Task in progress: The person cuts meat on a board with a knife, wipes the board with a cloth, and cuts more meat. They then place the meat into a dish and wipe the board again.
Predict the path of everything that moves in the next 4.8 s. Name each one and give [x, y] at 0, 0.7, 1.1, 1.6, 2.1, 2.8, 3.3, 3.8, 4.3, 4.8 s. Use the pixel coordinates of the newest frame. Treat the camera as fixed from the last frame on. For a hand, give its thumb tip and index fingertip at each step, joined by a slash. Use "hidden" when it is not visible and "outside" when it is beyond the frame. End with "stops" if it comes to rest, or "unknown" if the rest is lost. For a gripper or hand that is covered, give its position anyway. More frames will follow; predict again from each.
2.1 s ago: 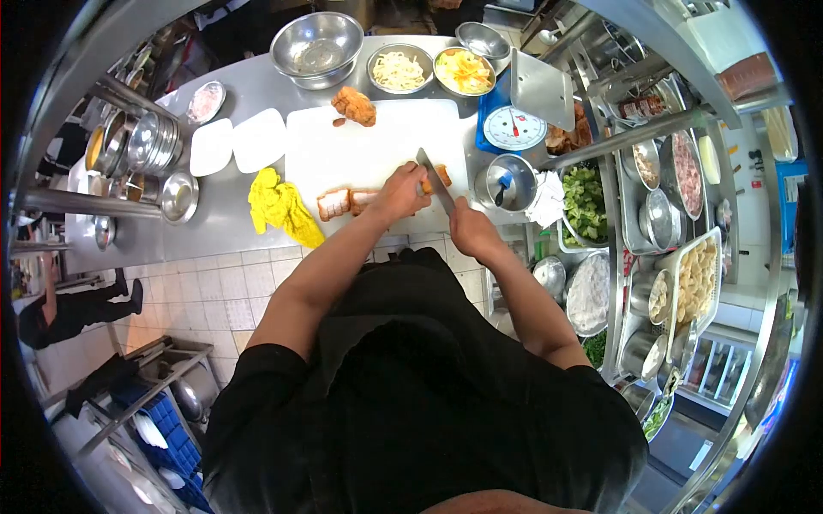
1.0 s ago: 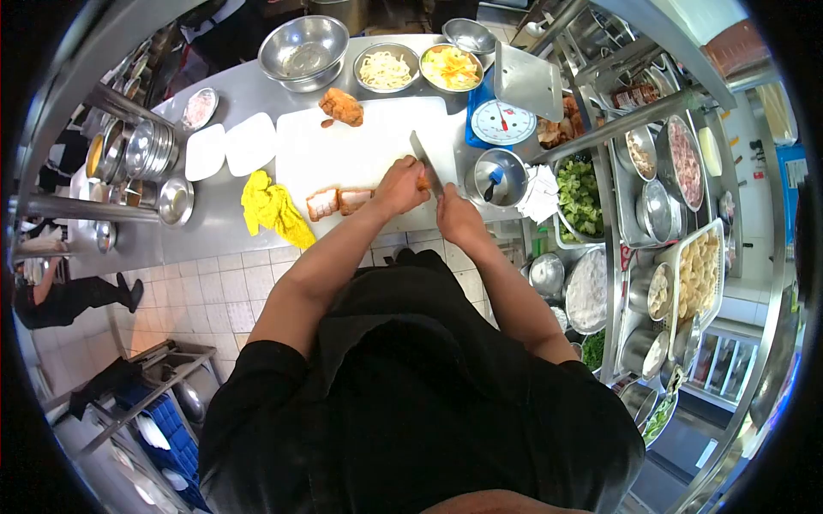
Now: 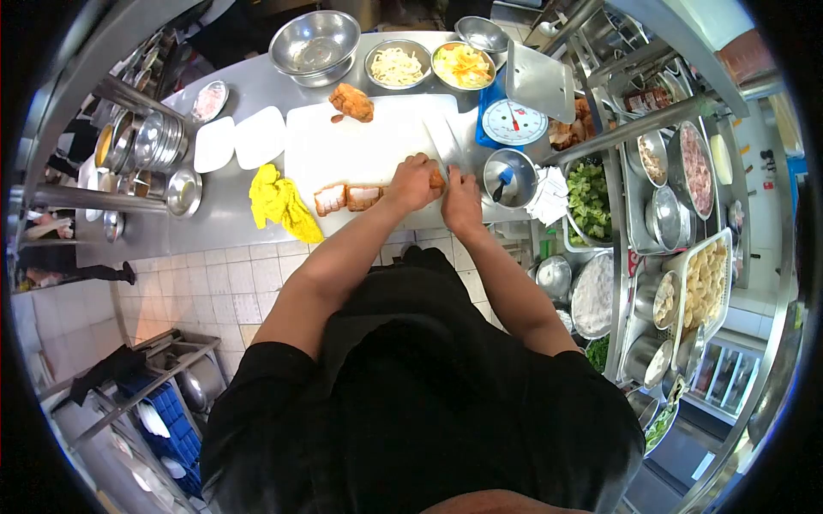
golden roast pork portion: [436, 180] [428, 172] [412, 177] [396, 197] [405, 193] [363, 196] [368, 194] [326, 194] [331, 200] [260, 174]
sliced pork belly pieces: [347, 198] [347, 198] [347, 198] [327, 198] [325, 196] hidden hidden hidden hidden hidden
left hand: [439, 192]/[434, 157] [418, 185]/[418, 160] [400, 189]/[403, 163] [383, 211]/[386, 176] [388, 204]/[391, 176] [351, 213]/[348, 182] [349, 208]/[352, 180] [313, 211]/[310, 179] [315, 208]/[307, 190] [258, 192]/[248, 166]
right hand: [452, 189]/[453, 163] [435, 181]/[434, 161] [418, 192]/[423, 168] [410, 200]/[422, 176] [413, 193]/[420, 184] [373, 190]/[380, 183] [378, 187]/[382, 182] [335, 183]/[341, 178] [335, 193]/[346, 179] [274, 178]/[270, 149]

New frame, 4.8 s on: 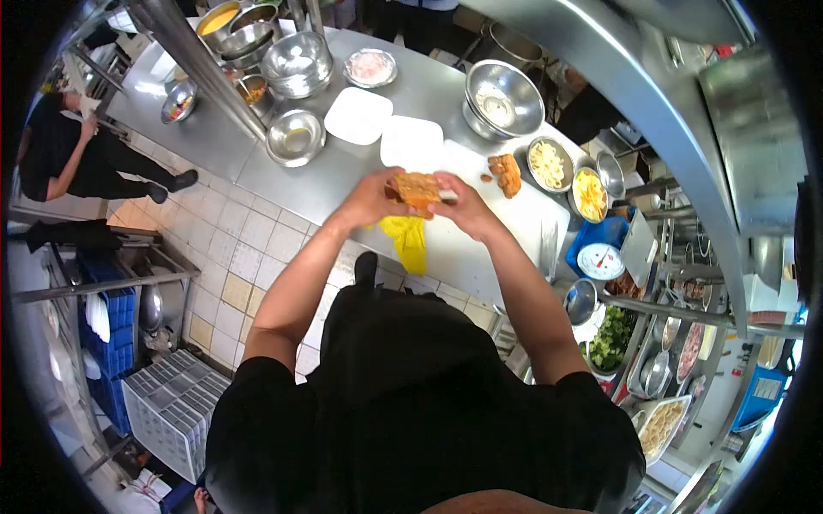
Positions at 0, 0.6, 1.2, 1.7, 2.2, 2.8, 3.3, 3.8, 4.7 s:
large knife with red handle: [549, 251] [549, 251] [549, 251] [549, 251] [549, 251] [549, 251] [550, 263] [538, 264] [520, 272]
yellow cloth: [405, 238] [405, 238] [395, 216] [456, 218] [506, 374] [413, 228] [408, 217] stops
golden roast pork portion: [415, 190] [360, 108] [364, 116] stops
roast pork belly slab: [505, 175] [505, 175] [505, 175] [505, 175] [505, 175] [505, 175] [510, 180] [503, 219] [487, 239]
left hand: [411, 209]/[408, 174] [357, 125]/[349, 90] [340, 144]/[330, 121] [371, 211]/[365, 190] [367, 251]/[362, 225] [451, 178]/[449, 157] [511, 204]/[522, 161] [513, 246]/[522, 208] [474, 261]/[483, 224]
right hand: [429, 204]/[434, 173] [366, 126]/[375, 95] [404, 219]/[400, 203] [463, 232]/[458, 220] [510, 368]/[508, 363] [430, 232]/[431, 216] [532, 301]/[550, 291] [521, 301]/[536, 296] [512, 308]/[522, 293]

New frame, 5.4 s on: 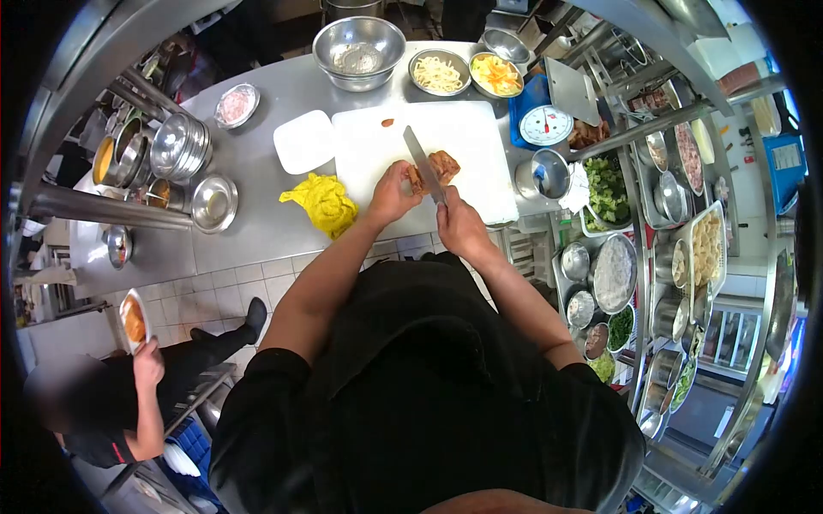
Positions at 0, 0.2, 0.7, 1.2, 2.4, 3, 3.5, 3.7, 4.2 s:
large knife with red handle: [426, 167] [423, 168] [422, 173] [418, 168] [434, 184] [455, 179] [461, 186] [453, 166] [424, 160]
roast pork belly slab: [435, 171] [435, 170] [435, 171] [435, 171] [427, 175] [398, 188] [388, 189] [435, 168] [437, 169]
left hand: [419, 193]/[409, 162] [420, 193]/[409, 163] [420, 195]/[410, 159] [420, 193]/[412, 161] [408, 196]/[399, 167] [395, 198]/[385, 176] [386, 200]/[376, 153] [430, 186]/[423, 141] [430, 189]/[417, 158]
right hand: [442, 203]/[447, 195] [438, 203]/[444, 194] [438, 209]/[442, 199] [434, 204]/[439, 197] [449, 224]/[456, 221] [464, 223]/[470, 222] [468, 226]/[474, 226] [463, 205]/[468, 204] [444, 197]/[449, 190]

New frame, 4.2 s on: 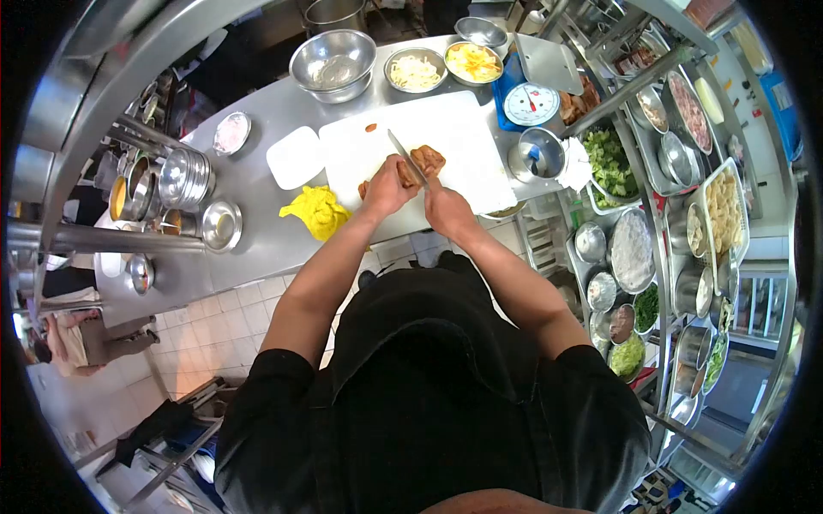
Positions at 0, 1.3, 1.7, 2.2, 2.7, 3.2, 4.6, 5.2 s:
large knife with red handle: [408, 158] [424, 179] [436, 193] [464, 217] [459, 168] [440, 161] [500, 223] [490, 214]
roast pork belly slab: [420, 164] [421, 163] [408, 178] [406, 182] [439, 169] [439, 171] [435, 186] [428, 179]
left hand: [417, 185]/[400, 157] [418, 179]/[401, 159] [414, 193]/[393, 161] [377, 195]/[361, 164] [441, 184]/[429, 152] [437, 188]/[428, 154] [466, 172]/[458, 146] [426, 190]/[422, 163]
right hand: [429, 191]/[435, 184] [449, 204]/[449, 196] [466, 228]/[467, 224] [477, 248]/[485, 246] [469, 200]/[476, 203] [455, 193]/[461, 189] [509, 255]/[515, 255] [503, 247]/[508, 248]

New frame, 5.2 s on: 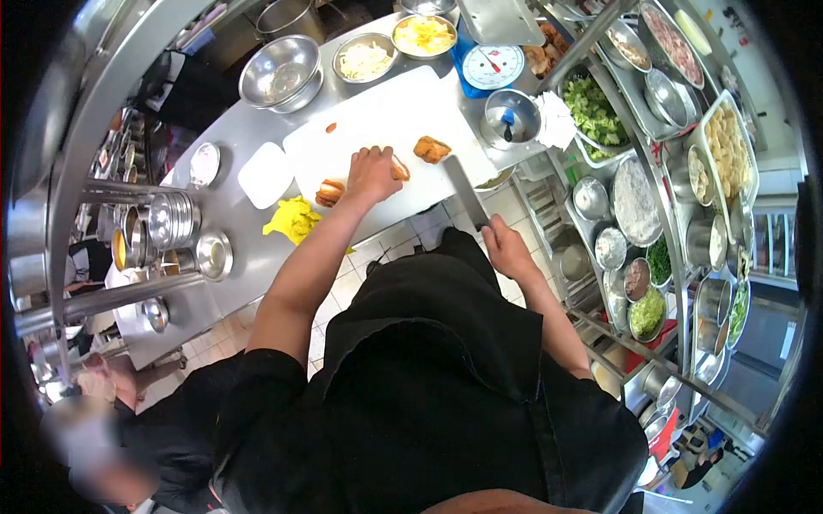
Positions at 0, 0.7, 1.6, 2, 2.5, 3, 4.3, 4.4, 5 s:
large knife with red handle: [465, 193] [433, 184] [351, 180] [320, 177] [341, 182] [335, 187] [356, 172] [355, 172] [352, 182]
roast pork belly slab: [397, 168] [376, 172] [354, 189] [349, 193] [352, 191] [352, 194] [350, 191] [353, 190] [357, 191]
left hand: [396, 180]/[387, 153] [381, 182]/[364, 155] [362, 203]/[342, 187] [355, 203]/[338, 191] [356, 202]/[341, 190] [353, 211]/[339, 194] [351, 202]/[334, 185] [355, 195]/[337, 178] [359, 195]/[346, 185]
right hand: [485, 226]/[491, 225] [453, 211]/[461, 209] [378, 202]/[385, 196] [351, 197]/[355, 190] [375, 208]/[379, 203] [362, 206]/[370, 200] [380, 196]/[389, 191] stops

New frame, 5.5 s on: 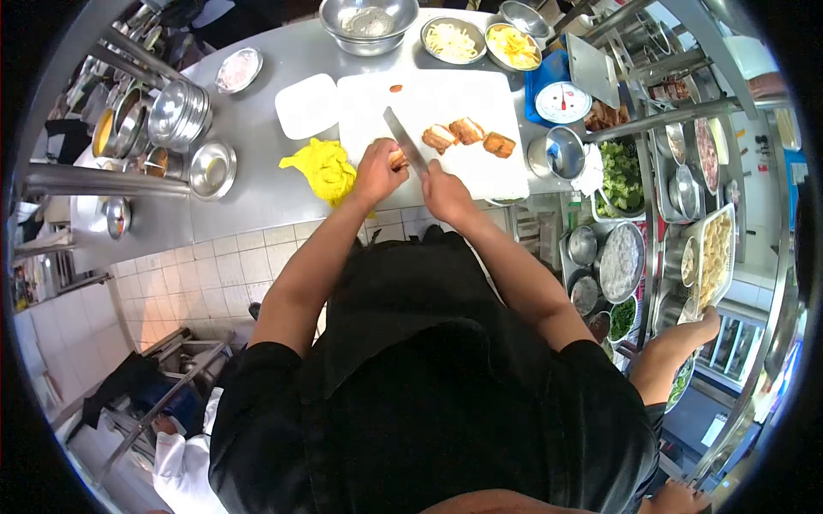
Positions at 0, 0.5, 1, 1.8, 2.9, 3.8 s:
large knife with red handle: [405, 143] [430, 171] [458, 168] [442, 149] [439, 150] [455, 149]
roast pork belly slab: [397, 159] [399, 158] [391, 158] [375, 161] stops
left hand: [403, 165]/[396, 145] [397, 168]/[390, 139] [399, 163]/[397, 127] [433, 175]/[429, 152] [431, 175]/[426, 152] [430, 177]/[422, 150]
right hand: [425, 174]/[433, 171] [447, 198]/[454, 198] [466, 205]/[472, 203] [456, 183]/[462, 182] [455, 183]/[463, 181] [466, 184]/[473, 183]

